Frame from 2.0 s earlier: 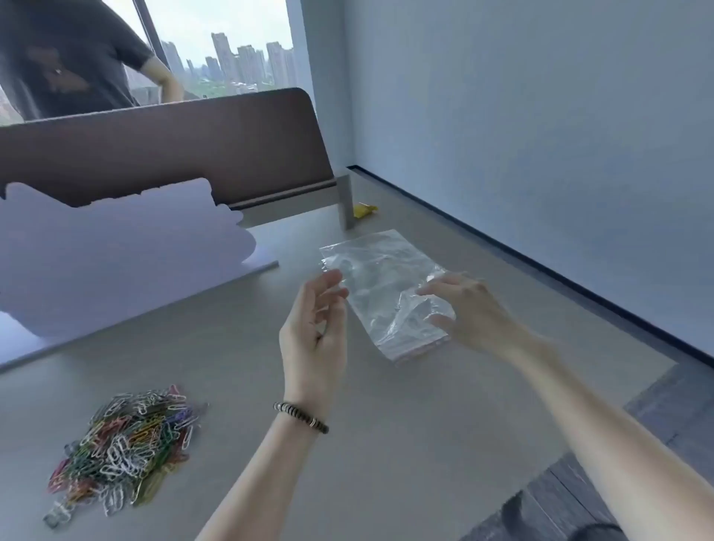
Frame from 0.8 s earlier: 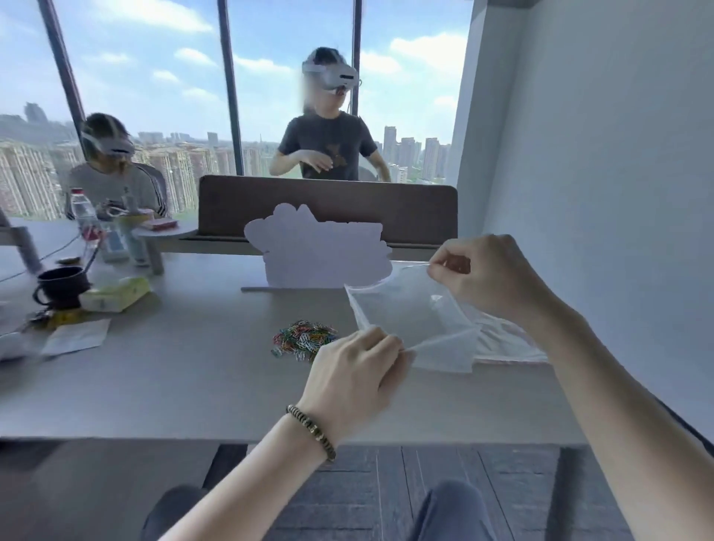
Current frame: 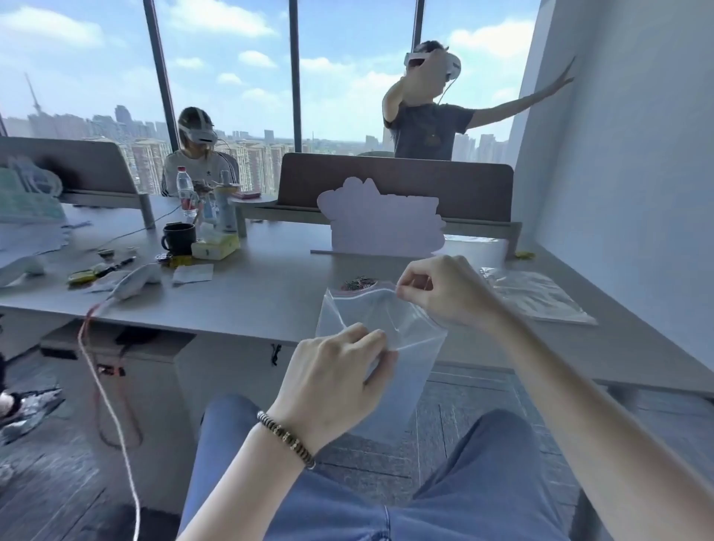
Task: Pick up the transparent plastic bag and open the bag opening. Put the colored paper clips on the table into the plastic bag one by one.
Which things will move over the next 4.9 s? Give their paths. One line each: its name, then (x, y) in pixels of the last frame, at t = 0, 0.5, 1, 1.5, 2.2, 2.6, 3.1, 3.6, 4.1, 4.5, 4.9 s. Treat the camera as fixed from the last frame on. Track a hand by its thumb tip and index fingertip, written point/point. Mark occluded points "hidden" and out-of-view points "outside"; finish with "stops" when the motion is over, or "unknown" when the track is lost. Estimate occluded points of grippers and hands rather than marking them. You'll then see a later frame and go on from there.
clear zip bag: (390, 357) (372, 389) (358, 391) (346, 390) (357, 388) (356, 393) (348, 390) (340, 386) (333, 382) (327, 383) (326, 382)
pile of colored paper clips: (359, 286) (359, 286) (359, 286) (358, 292) (346, 311) (344, 312) (339, 311) (337, 312) (336, 312) (334, 315) (329, 310)
left hand: (390, 345)/(370, 364) (367, 374)/(349, 392) (352, 377)/(342, 392) (344, 391)/(336, 395) (352, 367)/(343, 384) (349, 370)/(340, 381) (342, 365)/(333, 380) (334, 364)/(325, 383) (327, 361)/(318, 378) (323, 360)/(317, 376) (321, 359)/(316, 372)
right hand: (398, 290)/(400, 294) (370, 301)/(373, 307) (370, 289)/(385, 283) (354, 284)/(357, 282) (372, 300)/(377, 299) (364, 323)/(363, 323) (375, 308)/(370, 309) (350, 330)/(341, 331) (374, 305)/(364, 303) (364, 322)/(345, 320) (338, 334)/(323, 334)

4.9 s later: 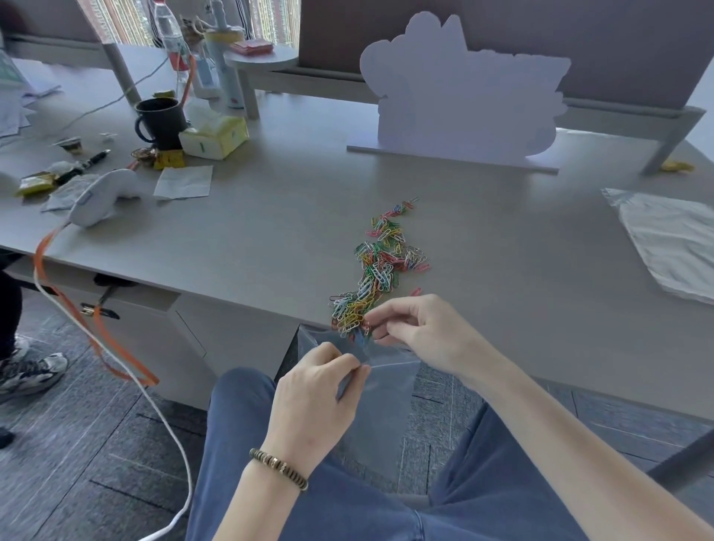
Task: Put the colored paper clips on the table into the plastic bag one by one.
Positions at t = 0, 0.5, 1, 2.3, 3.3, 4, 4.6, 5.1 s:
clear zip bag: (370, 402) (366, 407) (363, 403) (358, 393) (355, 389) (348, 384) (348, 391) (340, 388)
pile of colored paper clips: (377, 273) (376, 272) (373, 275) (362, 274) (362, 274) (346, 297) (348, 295) (337, 297)
left hand: (364, 365)/(355, 380) (360, 366)/(353, 383) (357, 364)/(349, 382) (350, 364)/(340, 381) (348, 358)/(339, 379) (339, 357)/(334, 374) (341, 367)/(335, 385) (331, 363)/(327, 377)
right hand: (392, 322)/(368, 320) (447, 278)/(427, 270) (426, 282)/(400, 267) (451, 268)/(423, 266) (396, 201)/(414, 194) (340, 259)/(331, 253) (398, 272)/(390, 271) (352, 310)/(342, 309)

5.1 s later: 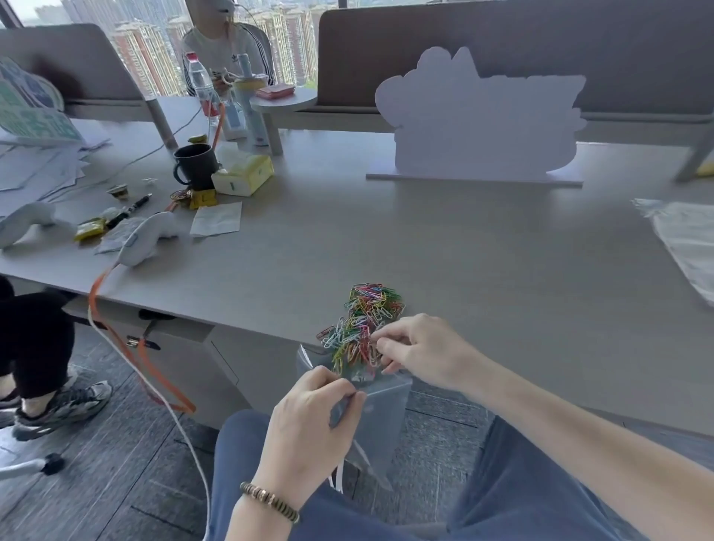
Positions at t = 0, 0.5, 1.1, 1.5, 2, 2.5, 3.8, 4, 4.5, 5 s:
clear zip bag: (370, 418) (359, 411) (354, 415) (350, 409) (348, 408) (342, 407) (322, 405) (316, 402) (312, 405) (306, 404)
pile of colored paper clips: (363, 326) (363, 318) (352, 318) (354, 314) (342, 317) (340, 320) (311, 329) (299, 331) (303, 331) (300, 381)
left hand: (360, 393)/(356, 407) (355, 392)/(349, 407) (349, 383)/(345, 397) (345, 385)/(343, 400) (341, 378)/(337, 392) (337, 377)/(332, 389) (316, 373)/(312, 383) (306, 373)/(302, 383) (305, 374)/(301, 385) (297, 373)/(291, 386)
right hand: (378, 339)/(368, 337) (410, 298)/(399, 290) (368, 329)/(357, 333) (397, 306)/(378, 295) (362, 340)/(346, 346) (375, 299)/(358, 292) (342, 320)/(318, 327) (331, 335)/(305, 341) (339, 292)/(322, 288) (326, 329)/(291, 326)

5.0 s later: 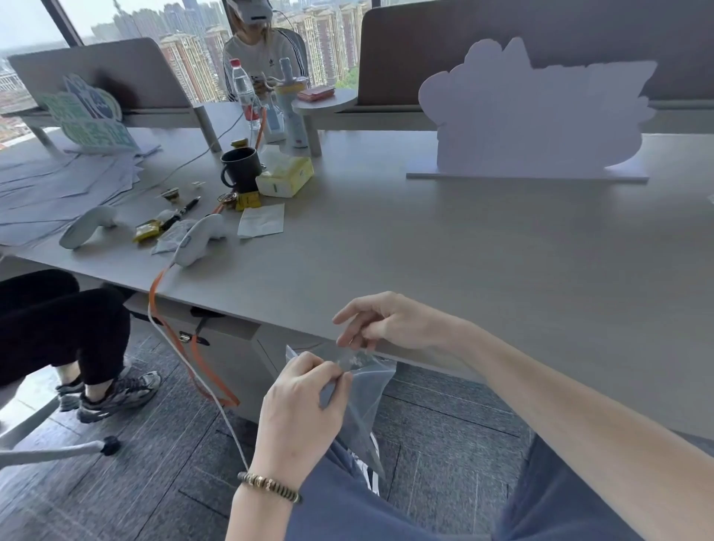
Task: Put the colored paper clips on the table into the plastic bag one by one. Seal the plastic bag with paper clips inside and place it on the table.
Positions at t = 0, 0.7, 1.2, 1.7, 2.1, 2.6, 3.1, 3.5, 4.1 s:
clear zip bag: (357, 407) (316, 423) (363, 400) (465, 332) (510, 266) (514, 189) (497, 182) (503, 178) (506, 176)
pile of colored paper clips: (348, 381) (348, 479) (413, 469) (470, 424) (504, 385) (511, 270) (495, 261) (499, 254) (504, 247)
left hand: (347, 375)/(342, 388) (271, 402)/(285, 402) (285, 367)/(276, 384) (422, 259)/(433, 214) (469, 112)/(468, 99) (478, 81)/(470, 68) (471, 77)/(458, 58) (494, 67)/(475, 28) (503, 81)/(508, 52)
right hand: (374, 332)/(339, 327) (325, 375)/(322, 381) (391, 345)/(390, 354) (629, 239)/(615, 233) outside (650, 92)/(653, 62) (584, 80)/(584, 59) (576, 76)/(575, 51) (564, 82)/(565, 79)

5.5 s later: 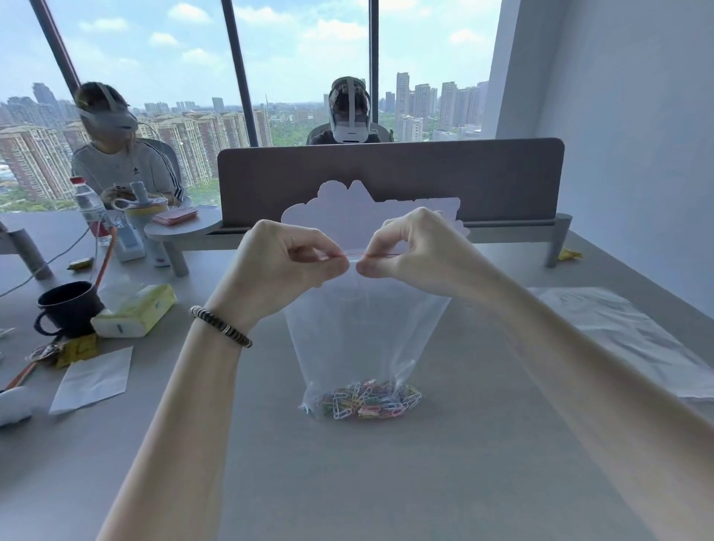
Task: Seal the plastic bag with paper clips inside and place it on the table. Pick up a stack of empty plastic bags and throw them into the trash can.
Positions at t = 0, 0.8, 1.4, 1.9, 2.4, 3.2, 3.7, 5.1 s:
clear zip bag: (359, 326) (358, 316) (357, 299) (360, 296) (394, 302) (394, 302) hidden hidden
pile of colored paper clips: (366, 399) (365, 396) (356, 368) (382, 368) (395, 365) (395, 365) (395, 365) hidden
stack of empty plastic bags: (625, 335) (625, 335) (625, 335) (625, 335) (601, 345) (654, 370) outside outside
left hand: (344, 265)/(341, 266) (295, 244)/(296, 225) (295, 212)/(286, 185) (426, 250)/(438, 239) (568, 324)/(564, 323) (611, 327)/(590, 322) outside outside
right hand: (359, 263)/(363, 272) (415, 233)/(416, 249) (433, 218)/(425, 211) (519, 272)/(513, 261) (635, 321)/(623, 320) (707, 317)/(702, 304) outside outside

